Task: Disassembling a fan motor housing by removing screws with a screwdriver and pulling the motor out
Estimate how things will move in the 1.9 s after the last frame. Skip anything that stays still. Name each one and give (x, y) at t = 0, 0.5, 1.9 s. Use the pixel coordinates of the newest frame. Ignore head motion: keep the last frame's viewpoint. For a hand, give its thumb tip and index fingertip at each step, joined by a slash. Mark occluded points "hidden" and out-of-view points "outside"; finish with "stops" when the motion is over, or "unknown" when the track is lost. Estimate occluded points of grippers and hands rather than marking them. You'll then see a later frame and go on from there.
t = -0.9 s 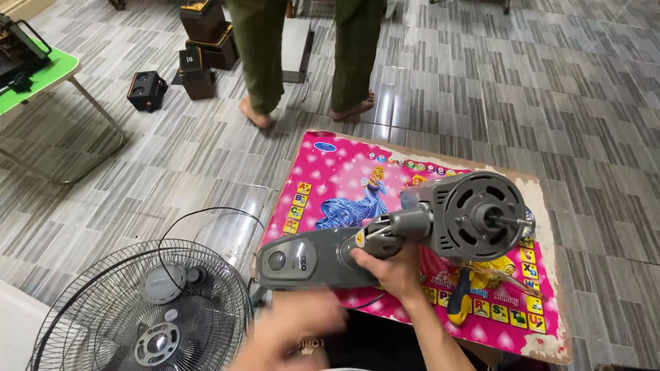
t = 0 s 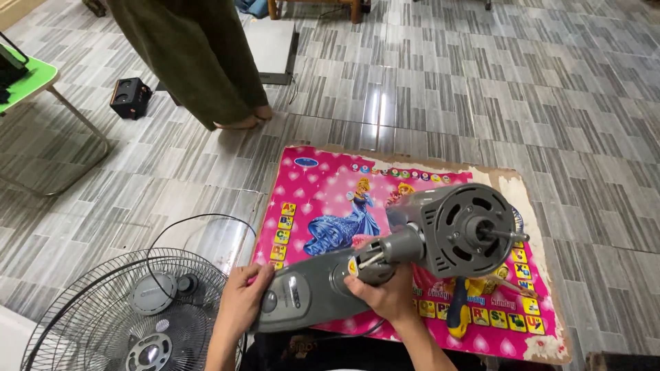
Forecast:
gray fan body with motor: (379, 260) (376, 254) (380, 206)
left hand: (270, 269)/(271, 277) (296, 294)/(278, 261) (372, 313)/(337, 276)
right hand: (352, 280)/(362, 251) (351, 275)/(360, 244) (386, 211)/(361, 193)

